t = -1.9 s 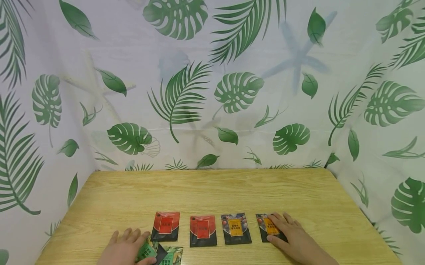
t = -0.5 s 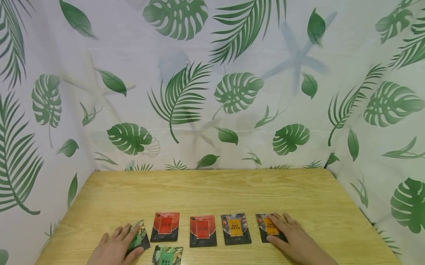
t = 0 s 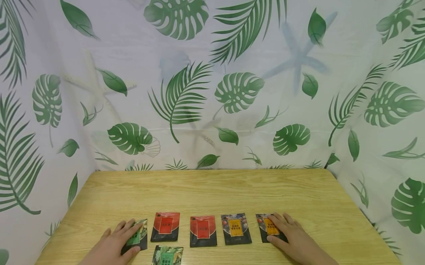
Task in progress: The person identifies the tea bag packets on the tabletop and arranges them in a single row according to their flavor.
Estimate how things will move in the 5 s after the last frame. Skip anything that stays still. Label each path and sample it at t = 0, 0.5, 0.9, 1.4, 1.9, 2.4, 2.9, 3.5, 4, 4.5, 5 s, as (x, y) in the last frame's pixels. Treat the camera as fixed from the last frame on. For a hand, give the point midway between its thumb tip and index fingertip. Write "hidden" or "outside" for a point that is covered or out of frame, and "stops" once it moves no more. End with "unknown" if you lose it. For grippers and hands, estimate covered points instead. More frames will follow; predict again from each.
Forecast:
left hand: (156, 226) (157, 224) (158, 222) (158, 219) (157, 219) (166, 216) (179, 229) (186, 242) (189, 249) (189, 252) (188, 253)

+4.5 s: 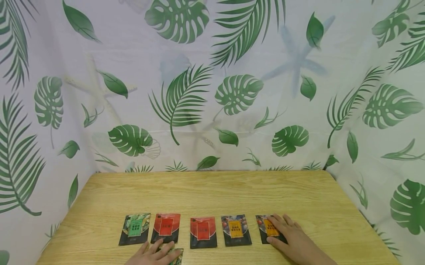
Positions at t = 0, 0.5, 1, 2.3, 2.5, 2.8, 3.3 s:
green tea packet: (168, 261) (168, 261) (167, 262) (160, 262) (158, 262) (154, 262) (145, 262)
left hand: (189, 254) (188, 255) (189, 256) (183, 257) (181, 256) (178, 256) (171, 256)

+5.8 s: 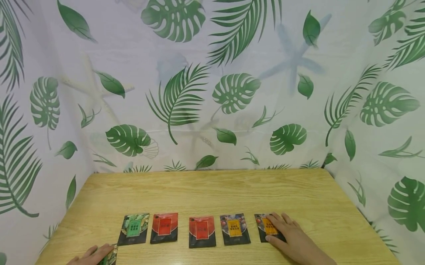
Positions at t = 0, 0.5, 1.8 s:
green tea packet: (103, 258) hidden (98, 234)

